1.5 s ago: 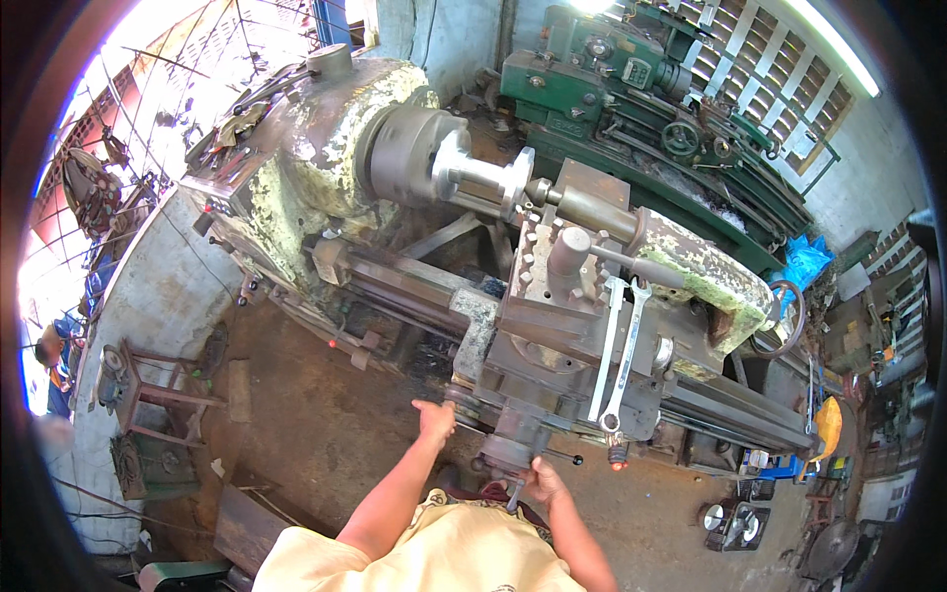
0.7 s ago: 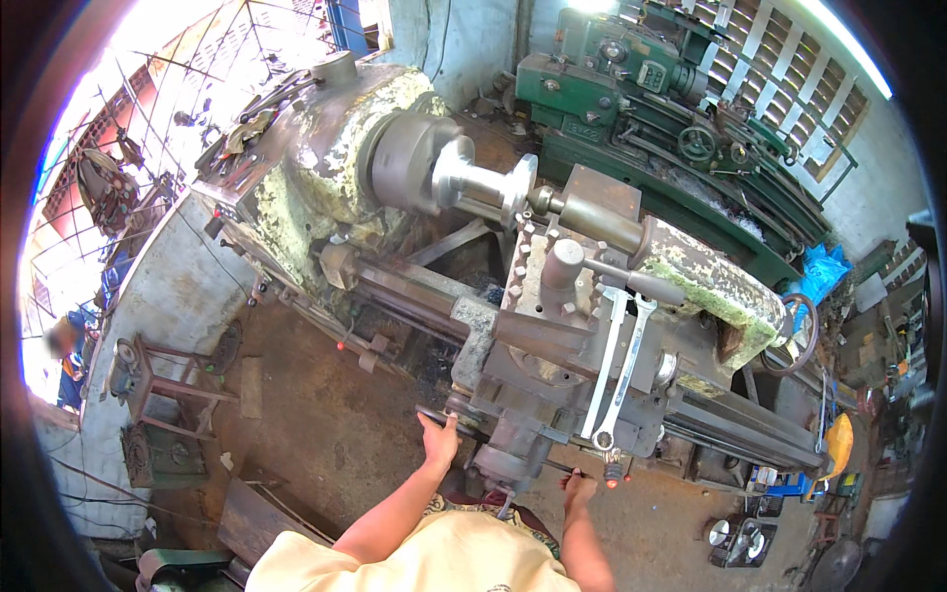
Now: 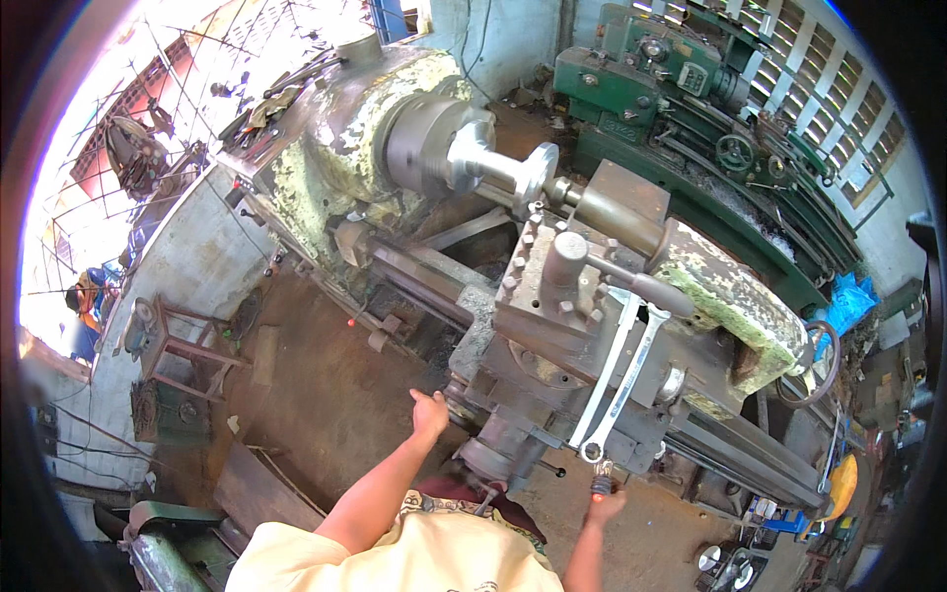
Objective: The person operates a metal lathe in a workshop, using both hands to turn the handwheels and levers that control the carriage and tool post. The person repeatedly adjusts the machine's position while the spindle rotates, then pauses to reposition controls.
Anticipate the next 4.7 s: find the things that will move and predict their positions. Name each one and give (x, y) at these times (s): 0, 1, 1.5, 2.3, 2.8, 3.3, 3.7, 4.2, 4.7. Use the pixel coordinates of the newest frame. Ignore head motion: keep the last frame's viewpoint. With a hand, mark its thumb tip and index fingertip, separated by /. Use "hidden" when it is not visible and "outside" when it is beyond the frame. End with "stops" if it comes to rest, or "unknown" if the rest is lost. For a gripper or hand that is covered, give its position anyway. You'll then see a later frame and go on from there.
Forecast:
short ribbed metal feed lever: (602, 482) (622, 463) stops
left hand: (438, 393)/(407, 391) (444, 387)/(415, 386) (442, 386)/(415, 386) (439, 386)/(412, 384) (439, 384)/(415, 385) (439, 383)/(423, 388) stops
right hand: (609, 478)/(609, 478) (618, 451)/(624, 452) stops

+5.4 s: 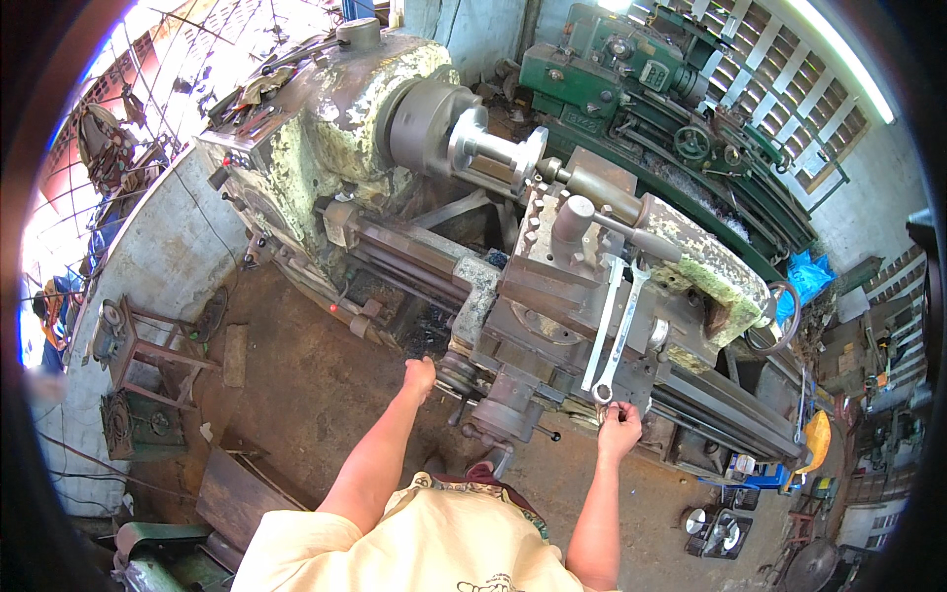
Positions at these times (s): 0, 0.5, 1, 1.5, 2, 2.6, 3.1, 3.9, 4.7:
short ribbed metal feed lever: (620, 414) (620, 412) (621, 411) (624, 410) (619, 403) (612, 399) (612, 392) (622, 390) (621, 388)
left hand: (427, 355)/(418, 365) (426, 355)/(429, 368) (409, 373)/(412, 381) (379, 508)/(380, 511) (384, 479)/(384, 480) (391, 558)/(398, 560) (382, 534)/(383, 531) (378, 515)/(381, 515) (373, 520)/(375, 518)
right hand: (615, 404)/(617, 407) (616, 402)/(618, 404) (616, 402)/(618, 403) (617, 400)/(620, 401) (612, 394)/(614, 394) (604, 392)/(607, 393) (604, 385)/(617, 386) (616, 382)/(622, 389) (617, 382)/(624, 387)

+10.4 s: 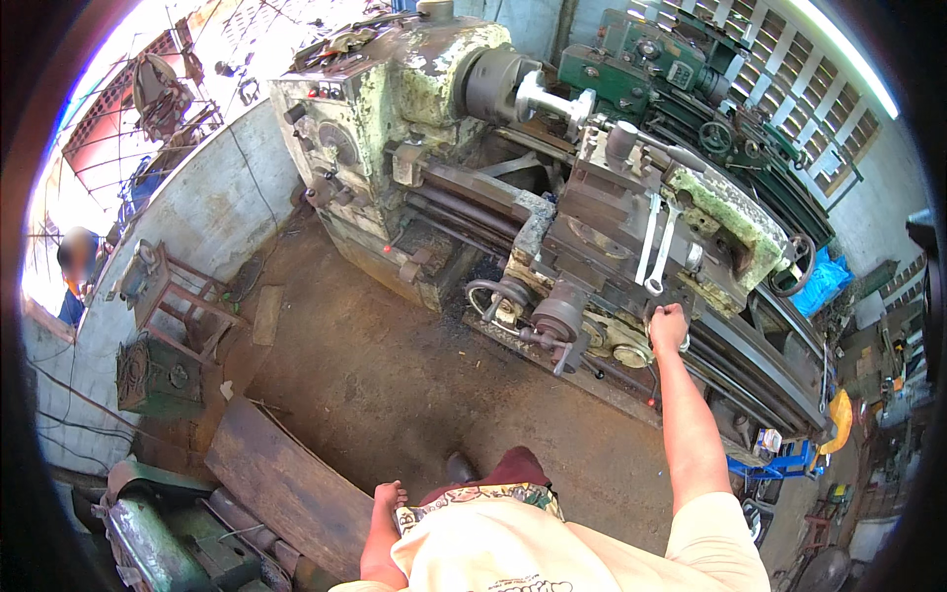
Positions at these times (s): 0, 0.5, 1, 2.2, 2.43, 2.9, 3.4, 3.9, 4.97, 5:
left hand: (398, 482)/(400, 483) (406, 482)/(408, 484) (409, 492)/(414, 492) (454, 507)/(453, 506) (455, 516)/(454, 515) (448, 518)/(446, 517) (440, 514)/(440, 513) (429, 518)/(428, 517) (448, 457)/(447, 460) (450, 452)/(449, 455)
right hand: (661, 307)/(665, 312) (662, 309)/(666, 314) (655, 310)/(657, 314) (647, 315)/(646, 318) (647, 315)/(646, 316) (649, 312)/(648, 315) (648, 311)/(651, 317) (652, 308)/(658, 310) (647, 319)/(651, 320) (647, 319)/(651, 321)

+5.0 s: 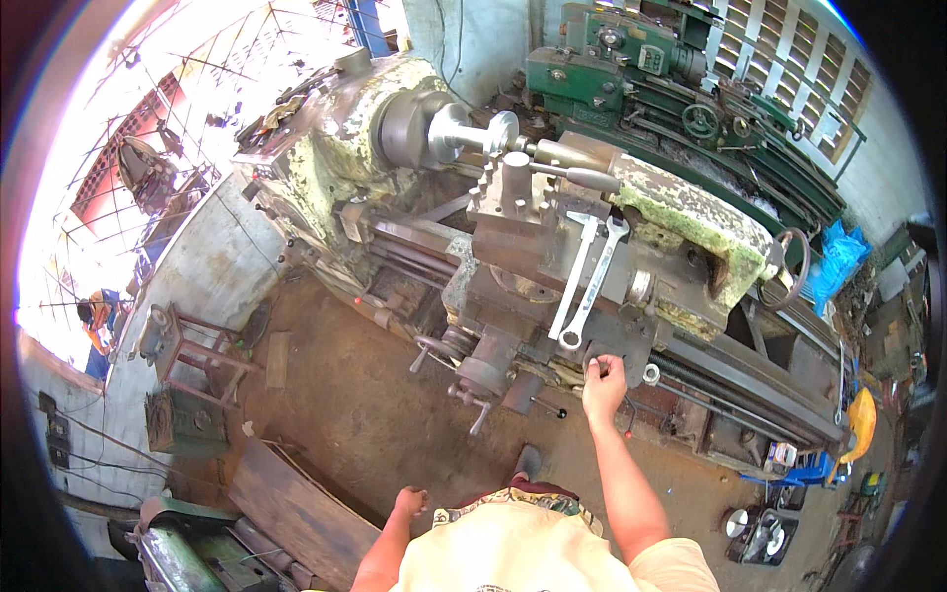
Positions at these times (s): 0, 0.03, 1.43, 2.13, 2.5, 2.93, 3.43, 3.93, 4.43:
left hand: (426, 492)/(426, 494) (427, 488)/(428, 490) (449, 475)/(445, 476) (451, 476)/(447, 476) (448, 482)/(445, 481) (448, 482)/(444, 480) (452, 441)/(451, 443) (477, 410)/(465, 417) (503, 388)/(473, 353)

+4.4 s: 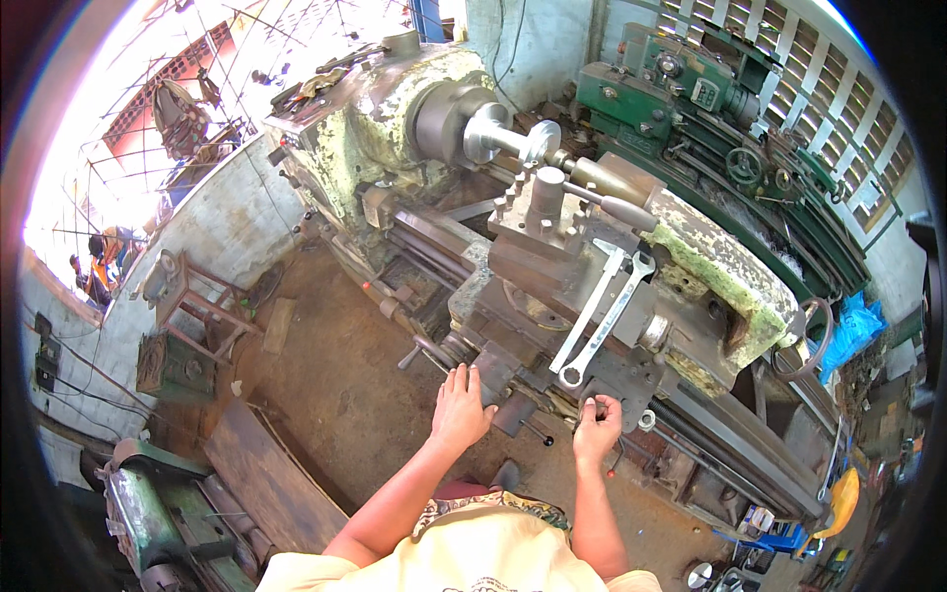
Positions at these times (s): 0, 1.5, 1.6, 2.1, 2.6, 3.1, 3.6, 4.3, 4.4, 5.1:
short ribbed metal feed lever: (601, 411) (586, 433) (586, 433) (586, 433) (586, 433) (586, 433) (601, 428) stops
left hand: (493, 407)/(470, 366) (489, 403)/(471, 368) (476, 400)/(464, 371) (426, 417)/(426, 406) (440, 355)/(424, 346) (452, 354)/(412, 347) stops
right hand: (591, 401)/(596, 401) (549, 449)/(545, 453) (551, 444)/(544, 449) (564, 440)/(557, 440) (569, 441)/(555, 441) (597, 454)/(592, 456) (603, 419)/(606, 423) stops

